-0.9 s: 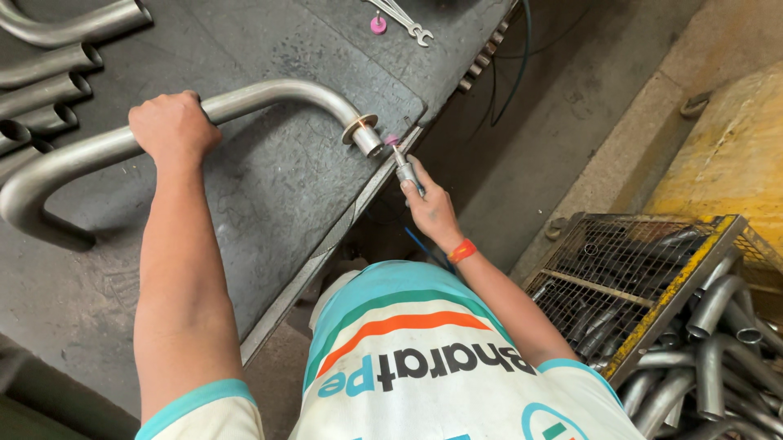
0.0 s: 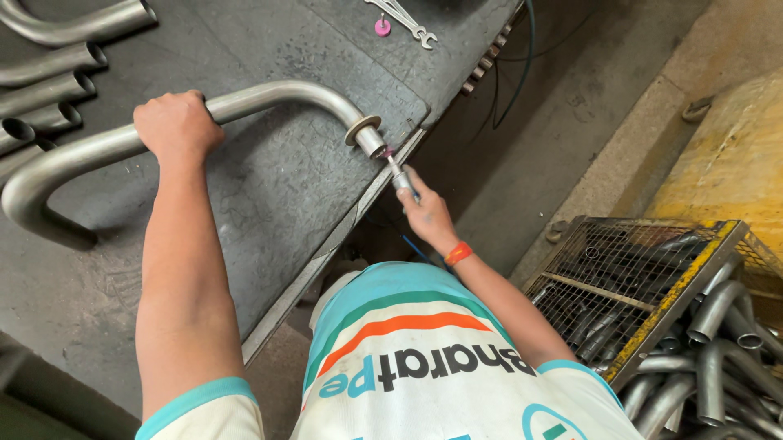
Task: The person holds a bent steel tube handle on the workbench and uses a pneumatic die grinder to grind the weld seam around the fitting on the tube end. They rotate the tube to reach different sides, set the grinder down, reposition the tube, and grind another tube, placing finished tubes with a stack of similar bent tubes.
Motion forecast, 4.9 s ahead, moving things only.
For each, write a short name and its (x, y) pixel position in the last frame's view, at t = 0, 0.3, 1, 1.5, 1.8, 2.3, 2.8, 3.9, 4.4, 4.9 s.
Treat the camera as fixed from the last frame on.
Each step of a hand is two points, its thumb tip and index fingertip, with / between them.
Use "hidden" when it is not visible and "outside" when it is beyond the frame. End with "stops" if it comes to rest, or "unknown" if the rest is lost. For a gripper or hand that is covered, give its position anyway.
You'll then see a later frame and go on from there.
pneumatic die grinder: (403, 182) (392, 189) (393, 188) (413, 200) (397, 185) (383, 169) stops
left hand: (205, 125)/(201, 111) (205, 126)/(203, 111) (206, 124)/(201, 109) (204, 132)/(203, 118) (205, 136)/(200, 122) (199, 134)/(193, 124) (193, 136)/(185, 122) (186, 127)/(179, 113) stops
right hand: (400, 190)/(405, 163) (392, 201)/(394, 168) (394, 199)/(398, 167) (412, 210)/(417, 180) (394, 194)/(400, 175) (378, 174)/(385, 168) stops

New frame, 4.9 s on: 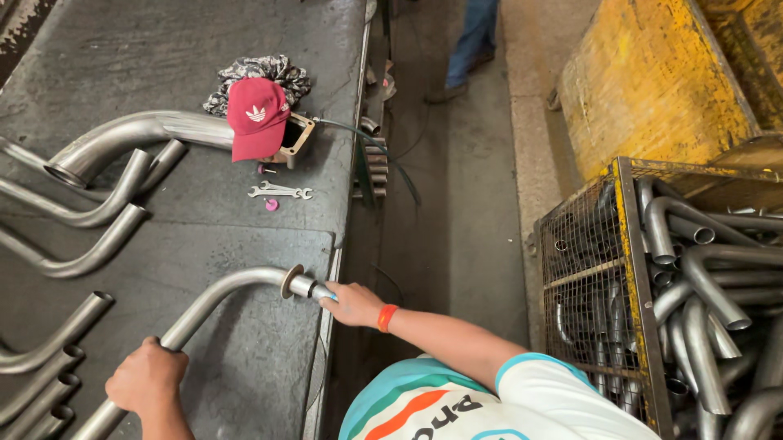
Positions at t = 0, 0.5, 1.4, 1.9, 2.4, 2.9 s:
pneumatic die grinder: (323, 292) (320, 290) (321, 288) (324, 288) (328, 286) (338, 286)
left hand: (164, 357)/(160, 351) (165, 357)/(159, 351) (163, 358)/(160, 351) (167, 357)/(160, 352) (175, 352)/(166, 346) (180, 347)/(174, 342)

